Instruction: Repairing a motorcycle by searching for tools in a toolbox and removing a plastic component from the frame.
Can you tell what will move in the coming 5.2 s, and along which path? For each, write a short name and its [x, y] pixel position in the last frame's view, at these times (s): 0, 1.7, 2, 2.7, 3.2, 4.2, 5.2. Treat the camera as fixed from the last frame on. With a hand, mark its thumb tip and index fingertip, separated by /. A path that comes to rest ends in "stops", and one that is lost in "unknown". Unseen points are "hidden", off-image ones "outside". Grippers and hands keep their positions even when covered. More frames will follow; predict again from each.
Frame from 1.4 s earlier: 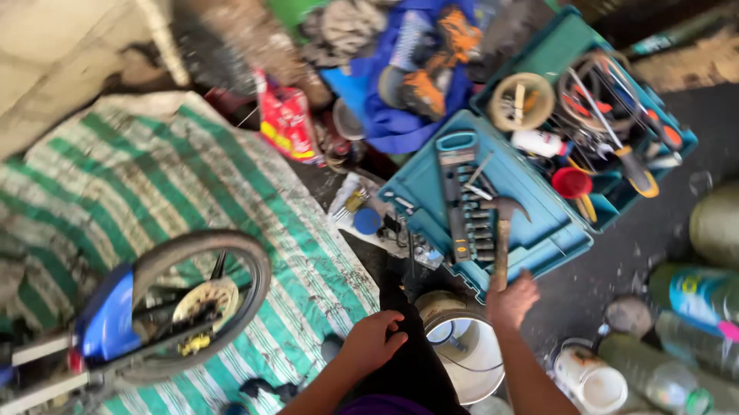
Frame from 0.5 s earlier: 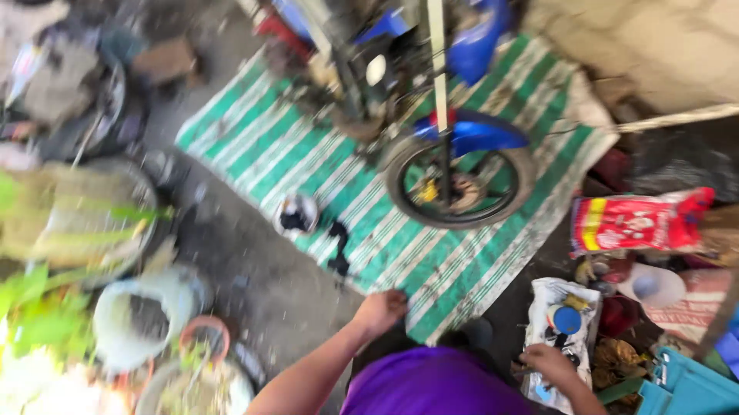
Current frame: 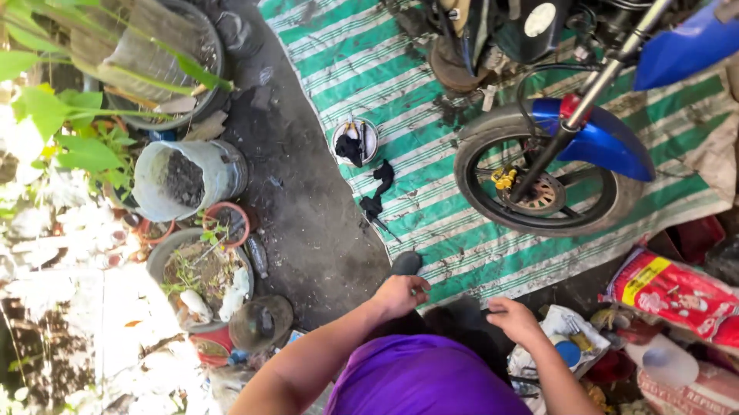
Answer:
black fabric sleeve: [349, 148] [382, 171] [370, 172] [373, 174] [366, 174] [377, 236] [373, 204]
yellow-handled pliers: hidden [347, 114] [347, 114] [351, 125] [352, 134] [369, 190] [365, 183]
black-handled socket driver: [364, 141] [364, 141] [364, 141] [364, 141] [364, 145] [373, 196] [371, 189]
left hand: [428, 298]/[429, 290] [360, 172]/[367, 174] [355, 180]/[356, 181] [362, 143]/[343, 137] [353, 152]/[352, 154] [370, 212]/[373, 211] [369, 208]/[365, 205]
right hand: [487, 317]/[487, 301] [383, 200]/[376, 200] [386, 211]/[379, 205] [372, 170]/[379, 169] [352, 159]/[354, 171] [393, 231]/[390, 232] [384, 195]/[386, 197]

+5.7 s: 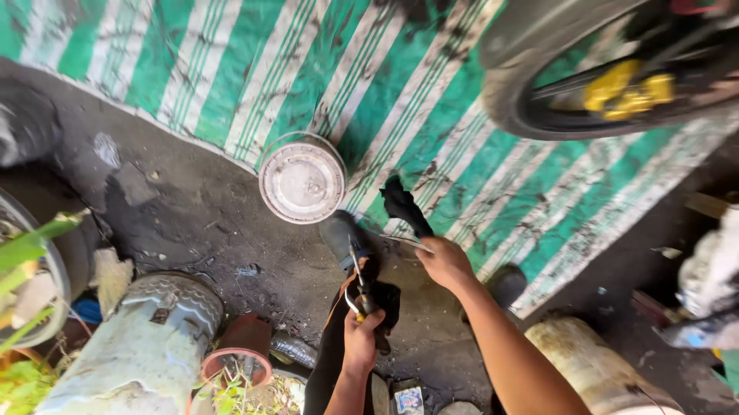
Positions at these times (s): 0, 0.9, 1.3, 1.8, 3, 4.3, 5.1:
black fabric sleeve: [386, 304] outside outside outside outside outside outside
black fabric sleeve: [405, 207] outside outside outside outside outside outside
yellow-handled pliers: [357, 309] outside outside outside outside hidden outside
black-handled socket driver: [368, 304] outside hidden hidden hidden hidden outside
dark-handled screwdriver: [358, 273] outside outside outside outside outside outside
left hand: [385, 315]/[375, 313] outside outside outside outside outside outside
right hand: [415, 245]/[416, 240] outside outside outside outside outside outside

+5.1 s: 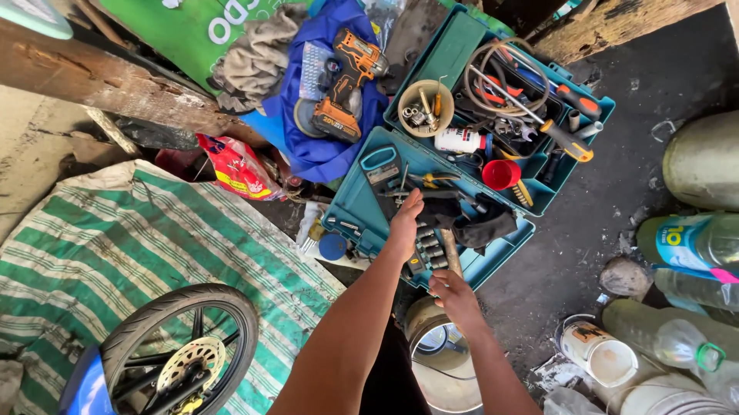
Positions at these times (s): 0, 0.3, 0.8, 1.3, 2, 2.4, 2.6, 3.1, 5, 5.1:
orange and black impact driver: [348, 83] [348, 83] [348, 83] [348, 83] [348, 83] [353, 84] [363, 95] [385, 88] [382, 106] [383, 106]
blue fabric bag: [327, 101] [327, 101] [327, 101] [327, 101] [327, 101] [327, 101] [342, 92] [346, 93] outside outside
left hand: [421, 201]/[418, 189] [386, 242]/[401, 248] [411, 381]/[423, 323] [292, 411]/[289, 366] [299, 258]/[301, 249] [316, 141]/[312, 133] [317, 106]/[313, 94] [314, 92]/[310, 79] outside outside
right hand: [432, 280]/[430, 275] [420, 272]/[425, 245] [385, 291]/[335, 298] outside [335, 170]/[350, 154] [323, 101]/[364, 103] [338, 108]/[371, 108] [371, 105]/[374, 102] [371, 125]/[374, 127] [371, 125]/[375, 126]

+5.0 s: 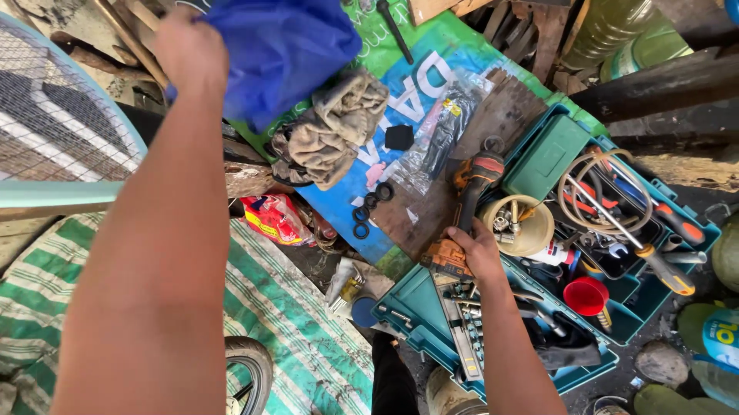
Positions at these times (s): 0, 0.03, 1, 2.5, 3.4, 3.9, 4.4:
orange and black impact driver: [466, 210] [468, 210] [430, 166] hidden hidden hidden hidden
blue fabric bag: [277, 52] [279, 57] [288, 98] stops
can with blue lid: [365, 311] [365, 311] [365, 311] [365, 311] [318, 396] [321, 389] [349, 306]
hex key set in yellow holder: [349, 289] [349, 289] [349, 289] [349, 289] [349, 289] [356, 361] [372, 301]
left hand: [200, 41]/[211, 17] [201, 47]/[215, 27] [326, 397]/[300, 369] outside/[337, 389] [329, 410]/[308, 381] [334, 406]/[309, 378] [360, 321]/[343, 289]
right hand: [451, 228]/[451, 226] [451, 228]/[452, 226] [392, 169]/[435, 176] [384, 403]/[389, 395] [353, 302]/[363, 311] [352, 357]/[363, 356] [367, 309]/[383, 305]

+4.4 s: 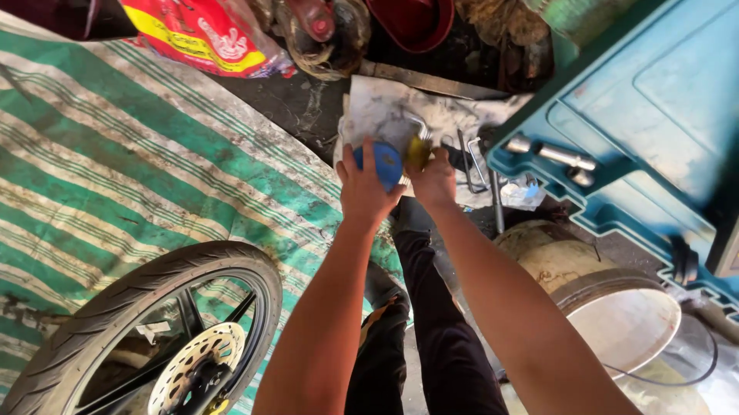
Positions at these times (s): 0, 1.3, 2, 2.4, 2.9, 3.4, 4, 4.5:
small black socket: [684, 261] [684, 261] [684, 261] [684, 261] [684, 261] [672, 253] outside hidden
left hand: [402, 187]/[364, 135] [415, 363]/[394, 337] [640, 252]/[626, 209] [639, 250]/[621, 224] [643, 257]/[602, 208] [655, 253]/[631, 239] outside unknown
right hand: [406, 166]/[432, 156] outside/[571, 404] [635, 346]/[633, 324] [670, 352]/[653, 337] [643, 337]/[630, 321] [609, 330]/[594, 327] [605, 348]/[594, 343] [602, 353]/[590, 345]

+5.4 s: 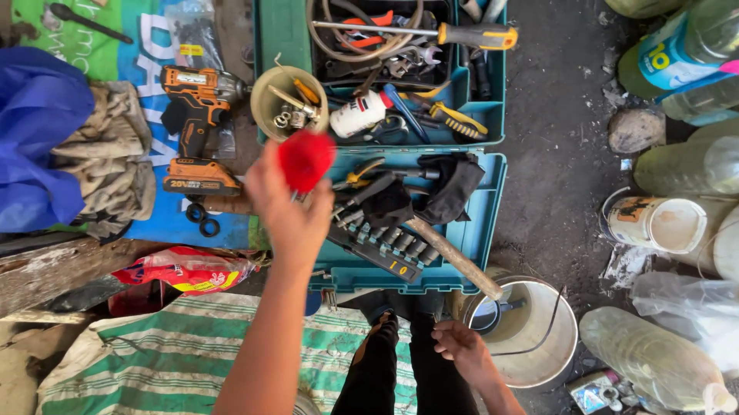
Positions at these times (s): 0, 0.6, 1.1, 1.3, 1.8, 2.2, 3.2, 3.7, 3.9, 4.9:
red plastic cup: [305, 159] [245, 207] [250, 210] stops
beige cup of metal parts: [289, 105] [289, 105] [289, 105] [296, 110] [310, 118] [296, 109] [221, 115] [298, 114] stops
white bottle with red cap: [359, 114] [359, 114] [359, 114] [359, 114] [359, 114] [359, 114] [359, 114] [359, 114] [359, 114] [373, 119]
left hand: [325, 182]/[274, 143] [259, 206]/[223, 202] [300, 178]/[240, 157] [325, 138]/[243, 111] [335, 154]/[270, 111] [331, 142]/[268, 108] [253, 144]/[198, 156] [344, 147]/[300, 127] [402, 145]/[395, 131] [389, 135]/[370, 100]
right hand: [441, 335]/[434, 329] [417, 300]/[410, 294] [424, 141]/[436, 112] [399, 143]/[410, 111] [406, 151]/[416, 130] [408, 152]/[424, 144] [405, 147]/[421, 141] stops

